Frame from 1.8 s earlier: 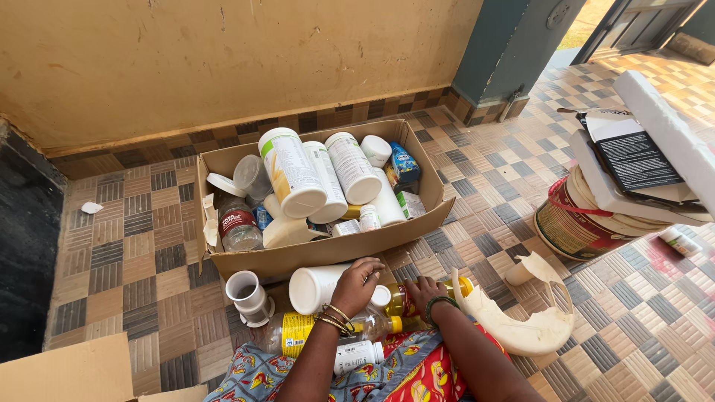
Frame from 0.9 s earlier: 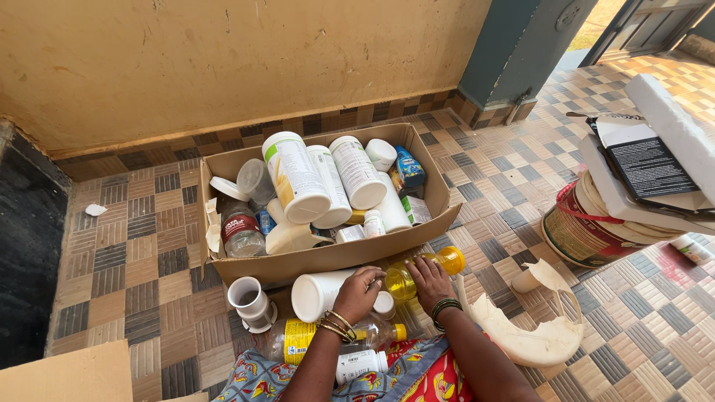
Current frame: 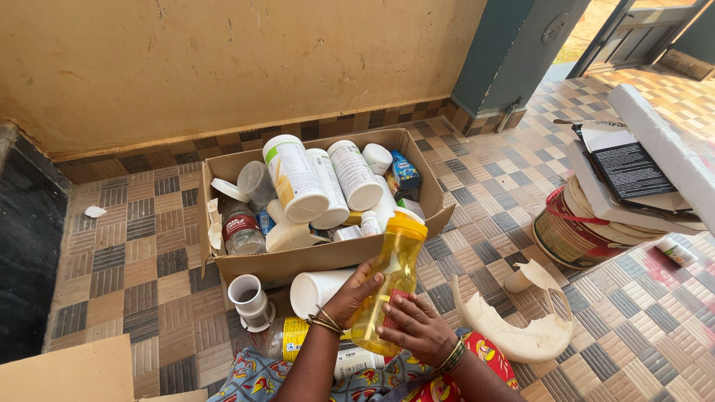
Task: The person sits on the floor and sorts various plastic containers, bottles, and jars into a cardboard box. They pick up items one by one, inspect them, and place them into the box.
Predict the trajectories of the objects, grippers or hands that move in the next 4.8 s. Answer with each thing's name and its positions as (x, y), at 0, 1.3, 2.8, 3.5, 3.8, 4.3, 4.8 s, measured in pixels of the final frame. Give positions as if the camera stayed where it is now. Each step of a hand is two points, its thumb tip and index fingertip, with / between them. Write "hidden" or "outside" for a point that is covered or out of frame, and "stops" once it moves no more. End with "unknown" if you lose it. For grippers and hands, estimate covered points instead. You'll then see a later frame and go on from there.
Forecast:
yellow translucent water bottle: (390, 285) (372, 269) (364, 272) (407, 163) (397, 179) (394, 180) (402, 189)
left hand: (378, 275)/(386, 257) (367, 274)/(365, 247) (356, 258)/(351, 234) (354, 251)/(358, 242) (351, 248)/(353, 240) (348, 249)/(350, 240) (354, 258)/(351, 248)
right hand: (391, 336)/(376, 327) (388, 319)/(418, 271) (377, 331)/(402, 279) (403, 200)/(430, 171) (392, 217)/(413, 185) (402, 192)/(413, 172) (400, 302)/(399, 287)

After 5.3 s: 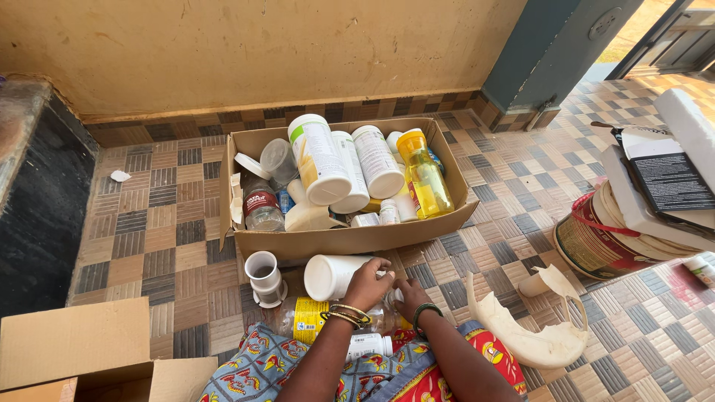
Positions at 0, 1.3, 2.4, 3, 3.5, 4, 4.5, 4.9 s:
small white supplement bottle with green label: (392, 295) (380, 204) (384, 195) (380, 192) (388, 191) (384, 192) (384, 197) (389, 194)
left hand: (392, 275)/(387, 264) (358, 187)/(360, 195) (369, 199)/(359, 180) (382, 209)/(371, 180) (381, 216)/(381, 185) (388, 217)/(376, 185) (381, 217)/(375, 186) (377, 210)/(378, 183)
right hand: (394, 303)/(395, 287) (385, 219)/(392, 194) (392, 205)/(393, 195) (391, 202)/(390, 194) (391, 203)/(397, 193) (393, 202)/(388, 193) (381, 217)/(391, 192) (387, 211)/(392, 190)

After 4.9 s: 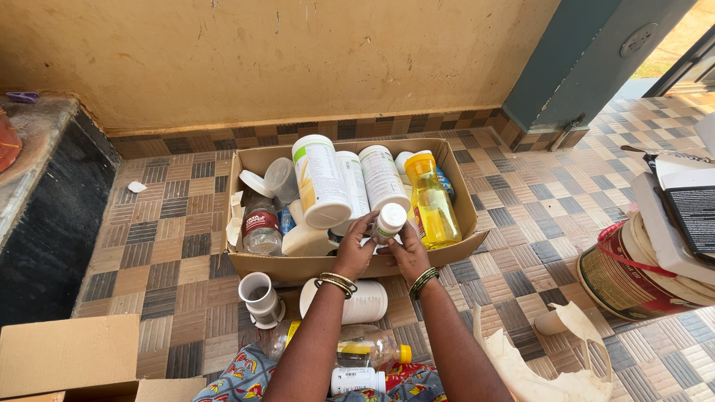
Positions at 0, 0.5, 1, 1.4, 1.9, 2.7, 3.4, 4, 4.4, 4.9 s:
small white supplement bottle with green label: (389, 223) (394, 223) (397, 223) (400, 225) (418, 219) (411, 223) (411, 231) stops
white plastic tube with mesh filter: (260, 300) (260, 300) (260, 300) (260, 300) (260, 300) (260, 300) (259, 297) (239, 303) (262, 291) (346, 290)
left hand: (377, 239)/(378, 211) (382, 242)/(383, 217) (393, 252)/(383, 216) (394, 255)/(390, 222) (372, 243)/(376, 220) (373, 285)/(382, 273) (192, 293)/(189, 286) (217, 299)/(202, 278) (233, 334)/(239, 282) (333, 339)/(324, 280)
right hand: (388, 240)/(395, 217) (405, 233)/(403, 223) (401, 231)/(397, 228) (403, 230)/(399, 229) (406, 224)/(432, 207) (408, 250)/(403, 241) (271, 308)/(266, 282) (234, 316)/(247, 302) (258, 283)/(268, 271) (354, 265)/(362, 245)

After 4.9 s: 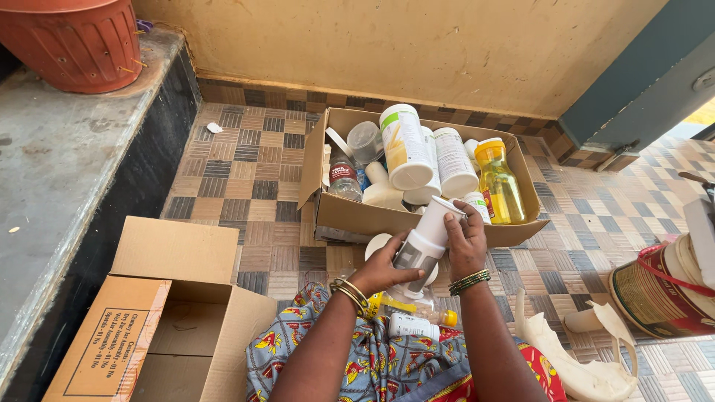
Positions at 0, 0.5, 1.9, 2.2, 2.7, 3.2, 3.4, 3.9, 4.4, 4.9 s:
white plastic tube with mesh filter: (425, 245) (428, 250) (412, 240) (407, 237) (411, 235) (413, 251) (410, 248) (422, 257) (423, 254) (414, 245)
left hand: (422, 276)/(410, 230) (431, 280)/(415, 239) (411, 257)/(401, 234) (404, 253)/(397, 233) (406, 254)/(404, 234) (427, 275)/(411, 234) (425, 276)/(408, 234) (426, 283)/(417, 235) (428, 283)/(415, 234) (424, 267)/(406, 232)
right hand: (450, 217)/(456, 203) (443, 240)/(444, 228) (413, 273)/(417, 250) (412, 277)/(418, 250) (408, 279)/(436, 249) (408, 282)/(438, 251) (404, 284)/(432, 252) (404, 285)/(427, 257) (402, 287)/(429, 256) (400, 286)/(430, 250)

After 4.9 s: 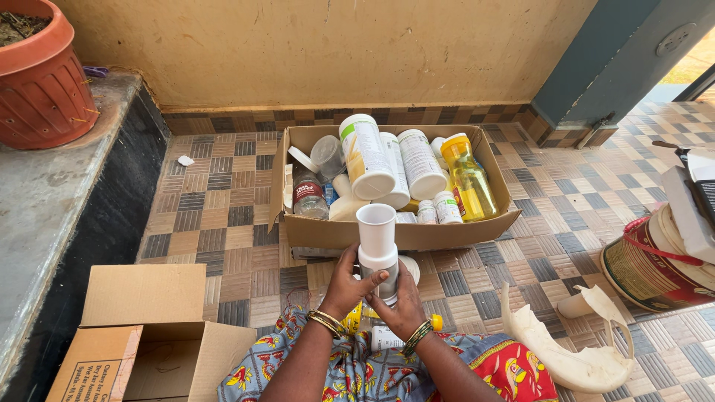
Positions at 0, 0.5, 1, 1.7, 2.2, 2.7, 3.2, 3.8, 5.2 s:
white plastic tube with mesh filter: (378, 252) (414, 231) (430, 175) (418, 183) stops
large plain white lidded canister: (403, 271) (403, 271) (403, 271) (382, 255) (384, 262) (387, 266) (416, 269) (457, 266) (466, 198)
left hand: (387, 275)/(369, 240) (373, 269)/(374, 247) (366, 265)/(370, 246) (360, 262)/(362, 248) (372, 264)/(339, 244) (386, 278)/(350, 243) (406, 295)/(374, 248) (421, 316)/(403, 261) (421, 207)/(403, 156)
right hand: (368, 296)/(395, 255) (401, 268)/(424, 242) (424, 196)/(452, 176) (416, 213)/(428, 197) (393, 279)/(399, 273) (399, 281)/(399, 285) (444, 269)/(427, 276) (462, 273)/(513, 258) (428, 224)/(476, 161)

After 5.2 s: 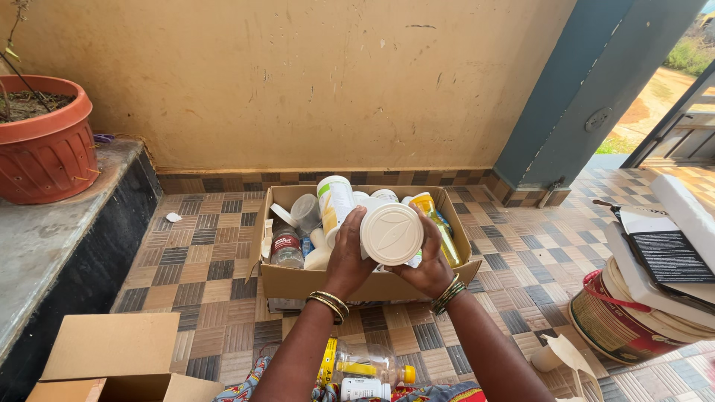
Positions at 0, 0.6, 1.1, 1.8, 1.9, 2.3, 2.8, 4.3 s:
large plain white lidded canister: (391, 236) (398, 234) (401, 267) (367, 269) (369, 270) (373, 269) (374, 272) (382, 277)
left hand: (384, 254)/(363, 209) (398, 264)/(375, 213) (410, 275)/(381, 222) (348, 248)/(338, 229) (349, 248)/(339, 230) (374, 263)/(353, 240) (372, 267)/(351, 244) (368, 273)/(366, 258)
right hand: (386, 268)/(420, 212) (393, 271)/(425, 204) (418, 254)/(430, 206) (398, 303)/(393, 273) (394, 304)/(393, 275) (383, 305)/(397, 274) (402, 296)/(398, 277) (386, 316)/(410, 274)

